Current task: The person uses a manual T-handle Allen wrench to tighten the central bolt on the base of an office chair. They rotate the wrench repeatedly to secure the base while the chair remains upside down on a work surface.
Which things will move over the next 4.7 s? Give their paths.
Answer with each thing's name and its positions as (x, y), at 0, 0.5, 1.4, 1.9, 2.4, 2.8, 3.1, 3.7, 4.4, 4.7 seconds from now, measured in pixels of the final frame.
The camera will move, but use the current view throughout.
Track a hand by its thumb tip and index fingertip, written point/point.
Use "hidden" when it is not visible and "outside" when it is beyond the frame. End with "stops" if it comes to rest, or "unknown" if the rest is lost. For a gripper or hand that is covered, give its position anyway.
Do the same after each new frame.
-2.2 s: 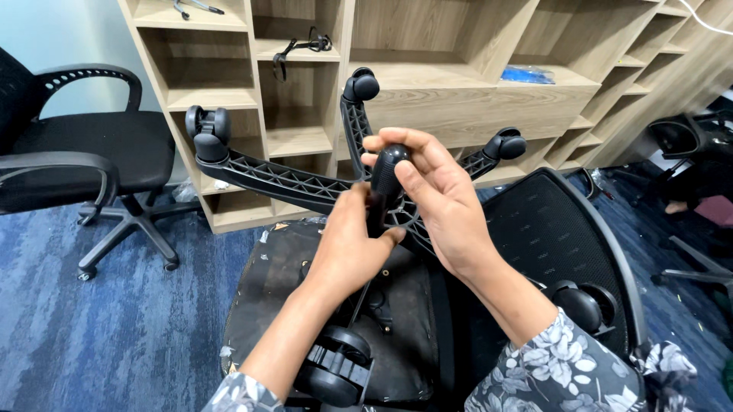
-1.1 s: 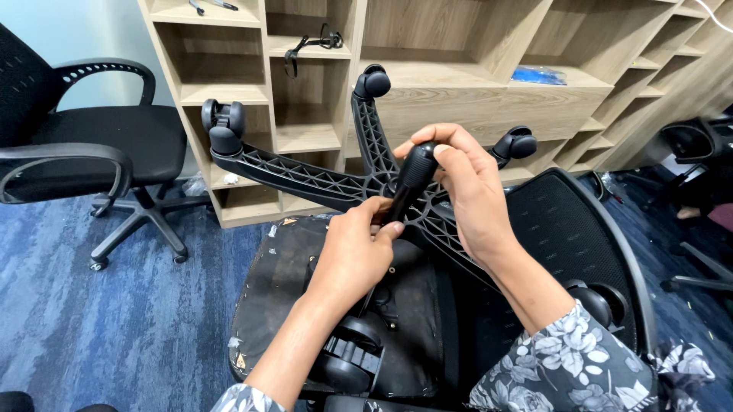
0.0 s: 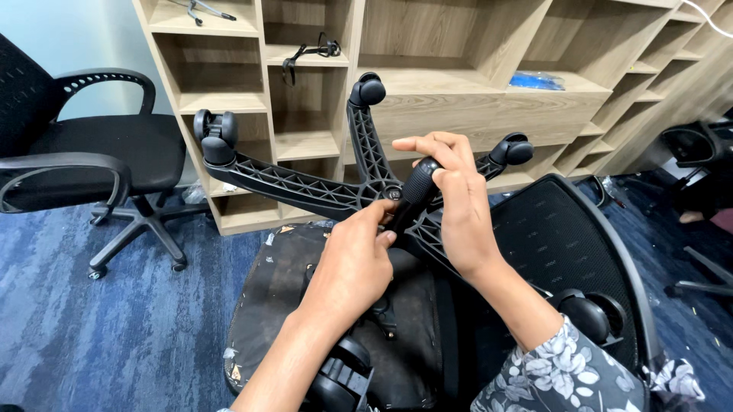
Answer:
black screwdriver-style wrench: (413, 195) (407, 201) (410, 203) (397, 190) (396, 191) (411, 192) (398, 188) (404, 200) (423, 213) (426, 224)
left hand: (387, 234)/(397, 207) (405, 246)/(377, 227) (421, 245)/(393, 214) (383, 233)/(398, 210) (401, 238)/(386, 223) (397, 233)/(396, 203) (391, 233)/(385, 215) (408, 237)/(393, 220) (410, 257)/(397, 239) (417, 274)/(399, 251)
right hand: (444, 172)/(402, 153) (410, 178)/(414, 150) (407, 187)/(405, 159) (411, 182)/(411, 149) (390, 191)/(397, 150) (409, 175)/(408, 136) (408, 178)/(413, 141) (422, 160)/(411, 153) (450, 155)/(443, 182) (427, 160)/(424, 205)

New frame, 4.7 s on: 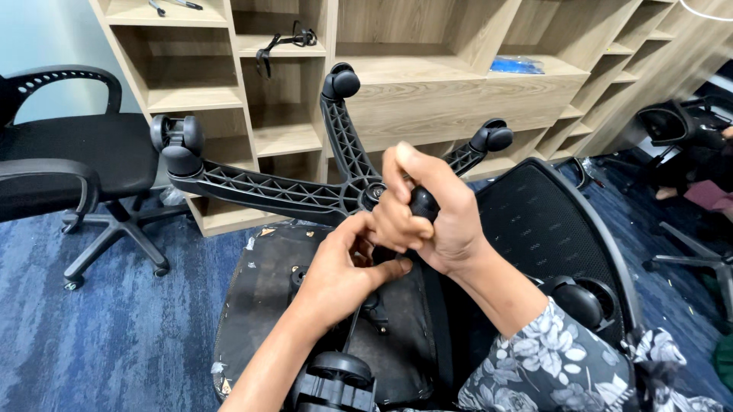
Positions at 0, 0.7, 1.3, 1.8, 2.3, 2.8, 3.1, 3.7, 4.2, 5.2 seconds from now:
black screwdriver-style wrench: (415, 217) (407, 201) (399, 196) (400, 201) (404, 208) (391, 195) (392, 195) (399, 196) (393, 192) (403, 195)
left hand: (407, 269)/(388, 246) (392, 243)/(399, 224) (409, 235)/(380, 213) (415, 241)/(386, 225) (410, 255)/(404, 250) (375, 256)/(391, 259) (374, 256)/(389, 258) (401, 229)/(397, 209) (390, 235)/(397, 220) (392, 239)/(391, 222)
right hand: (412, 150)/(411, 198) (414, 126)/(391, 145) (397, 155)/(392, 149) (376, 143)/(398, 174) (415, 117)/(429, 187) (394, 121)/(387, 143) (404, 135)/(398, 143) (427, 150)/(399, 153) (428, 157)/(406, 166) (396, 168)/(405, 151)

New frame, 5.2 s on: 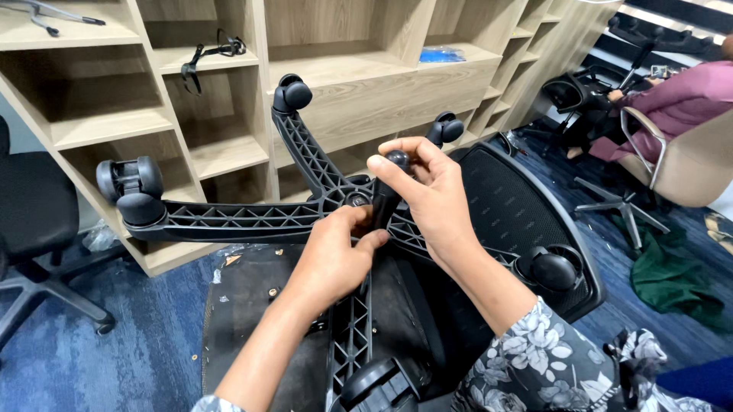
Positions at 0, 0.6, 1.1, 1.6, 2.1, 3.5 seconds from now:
black screwdriver-style wrench: (387, 192) (395, 193) (390, 201) (379, 198) (378, 202) (388, 207)
left hand: (384, 236)/(378, 220) (382, 238)/(381, 215) (399, 244)/(367, 232) (384, 239)/(378, 223) (398, 238)/(387, 215) (394, 250)/(374, 234)
right hand: (379, 168)/(382, 150) (416, 152)/(389, 149) (392, 163)/(408, 152) (403, 172)/(376, 160) (390, 169)/(380, 159) (388, 180)/(390, 166)

